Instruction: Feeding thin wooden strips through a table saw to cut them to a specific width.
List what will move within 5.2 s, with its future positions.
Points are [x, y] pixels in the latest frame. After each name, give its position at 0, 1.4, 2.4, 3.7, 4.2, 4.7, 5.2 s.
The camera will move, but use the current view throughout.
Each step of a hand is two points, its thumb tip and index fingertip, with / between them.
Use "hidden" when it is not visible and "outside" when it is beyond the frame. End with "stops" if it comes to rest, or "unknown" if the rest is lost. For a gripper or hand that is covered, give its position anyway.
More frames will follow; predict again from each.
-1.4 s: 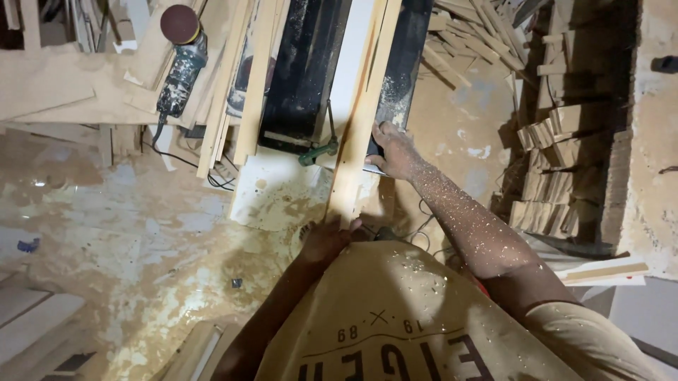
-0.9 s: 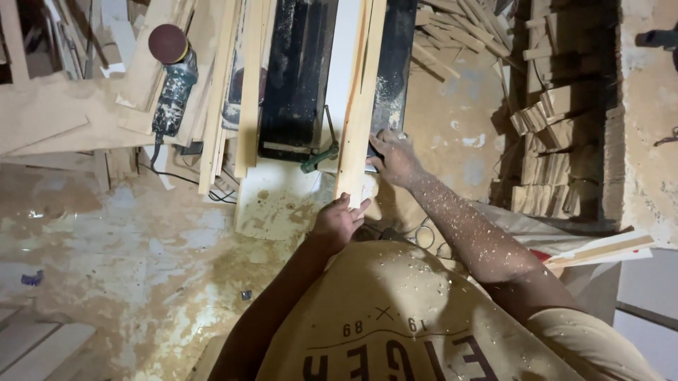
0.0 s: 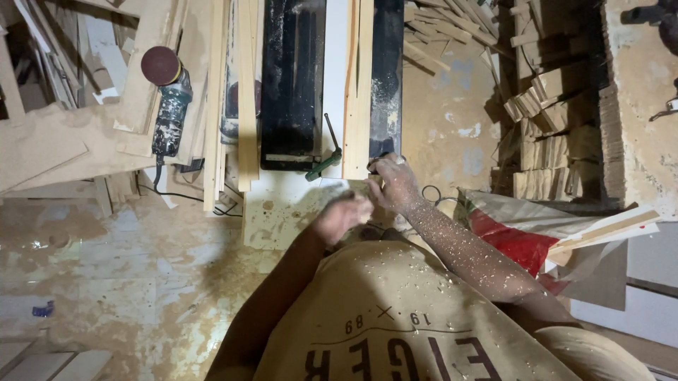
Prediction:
long pale wooden strip: [363, 76] [366, 69] [368, 58] [378, 51] [391, 37] [403, 41] [416, 66]
thin wooden offcut with orange-brown edge: [351, 76] [345, 76] [349, 66] hidden hidden outside outside
left hand: [365, 201]/[366, 193] [282, 347]/[282, 341] [277, 335]/[282, 324] [301, 350]/[308, 332] [268, 303]/[266, 305] [345, 61]/[335, 35] outside
right hand: [366, 180]/[371, 172] [370, 140]/[370, 139] [374, 112]/[372, 112] [386, 96]/[383, 98] [392, 85]/[410, 89] [430, 127]/[420, 115] [452, 225]/[442, 192]

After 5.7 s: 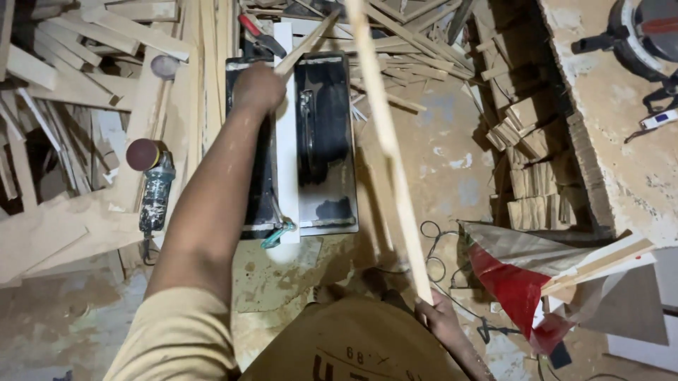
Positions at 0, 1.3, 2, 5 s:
long pale wooden strip: [389, 143] [425, 145] [326, 140] [310, 326]
left hand: [283, 77]/[275, 87] [203, 232]/[203, 217] [294, 279]/[277, 248] unknown
right hand: [413, 297]/[417, 305] [399, 300]/[394, 310] [413, 356]/[393, 296] [319, 277]/[312, 241]

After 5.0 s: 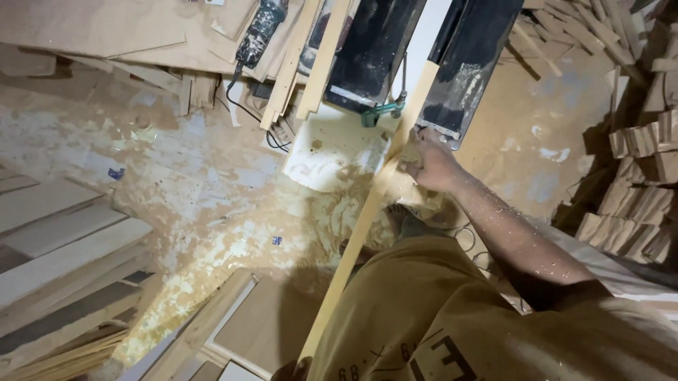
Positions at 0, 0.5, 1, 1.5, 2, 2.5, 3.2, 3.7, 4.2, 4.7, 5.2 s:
long pale wooden strip: [370, 210] [379, 194] [381, 188] [386, 171] [396, 147] [409, 127] [417, 108] [422, 98] [426, 89] [433, 76] [437, 62]
right hand: [402, 169]/[409, 133] [414, 158]/[414, 130] [414, 148]/[418, 113] [413, 138]/[416, 130] [413, 140]/[421, 128] [415, 139]/[426, 131] [415, 139]/[425, 129] [414, 140]/[421, 127] [413, 141]/[422, 108] stops

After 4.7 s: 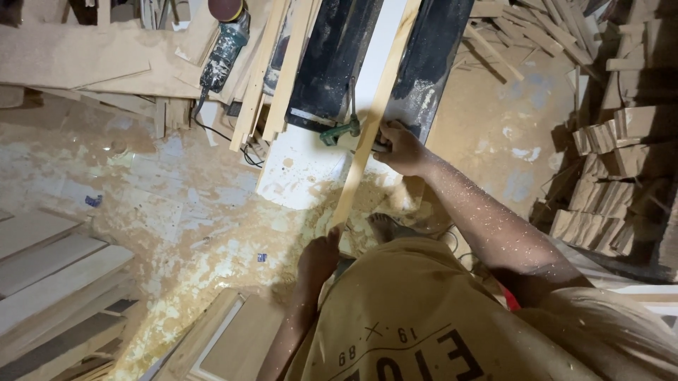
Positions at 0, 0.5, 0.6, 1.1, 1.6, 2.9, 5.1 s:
long pale wooden strip: [383, 93] [386, 80] [387, 77] [393, 60] [395, 52] [401, 211] [341, 213]
left hand: [335, 232]/[331, 244] [340, 196]/[343, 228] [340, 191]/[344, 224] [350, 178]/[353, 209] [354, 160]/[351, 185] [275, 284]/[265, 274] [291, 371]/[292, 379]
right hand: [373, 156]/[379, 123] [372, 155]/[377, 124] [373, 155]/[378, 123] [373, 155]/[378, 121] [373, 155]/[377, 121] [372, 224]/[367, 214] [360, 175]/[366, 154]

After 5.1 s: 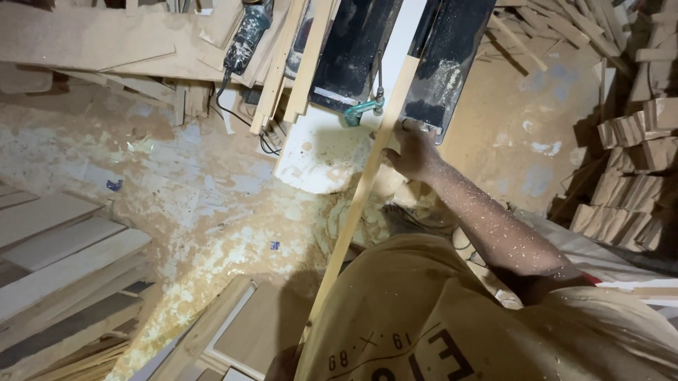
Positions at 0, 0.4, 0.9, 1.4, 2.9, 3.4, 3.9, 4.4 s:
long pale wooden strip: [362, 190] [365, 182] [371, 168] [380, 145] [399, 95] [405, 86] [406, 75] [411, 63]
left hand: [309, 345]/[309, 355] [308, 330]/[308, 352] [313, 315]/[321, 328] [324, 293]/[329, 311] [343, 241]/[348, 267] [348, 224]/[352, 251] [354, 207]/[358, 236] [357, 189]/[363, 219]
right hand: [384, 151]/[390, 131] [394, 143]/[395, 121] [395, 140]/[399, 117] [397, 140]/[398, 116] stops

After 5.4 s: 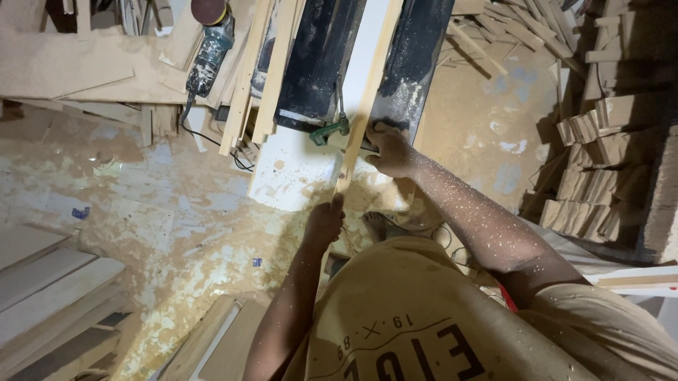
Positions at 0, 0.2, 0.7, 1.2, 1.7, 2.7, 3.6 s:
long pale wooden strip: [376, 72] [377, 69] [378, 64] [379, 61] [370, 84] outside outside
left hand: [338, 192]/[344, 220] [339, 188]/[345, 217] [341, 184]/[347, 211] [343, 180]/[348, 206] [343, 224]/[336, 225] [252, 108]/[243, 104] [249, 115]/[247, 109]
right hand: [365, 157]/[363, 129] [366, 157]/[363, 130] [365, 156]/[363, 128] [365, 161]/[364, 131] [372, 168]/[361, 135] [359, 168]/[352, 145] unknown

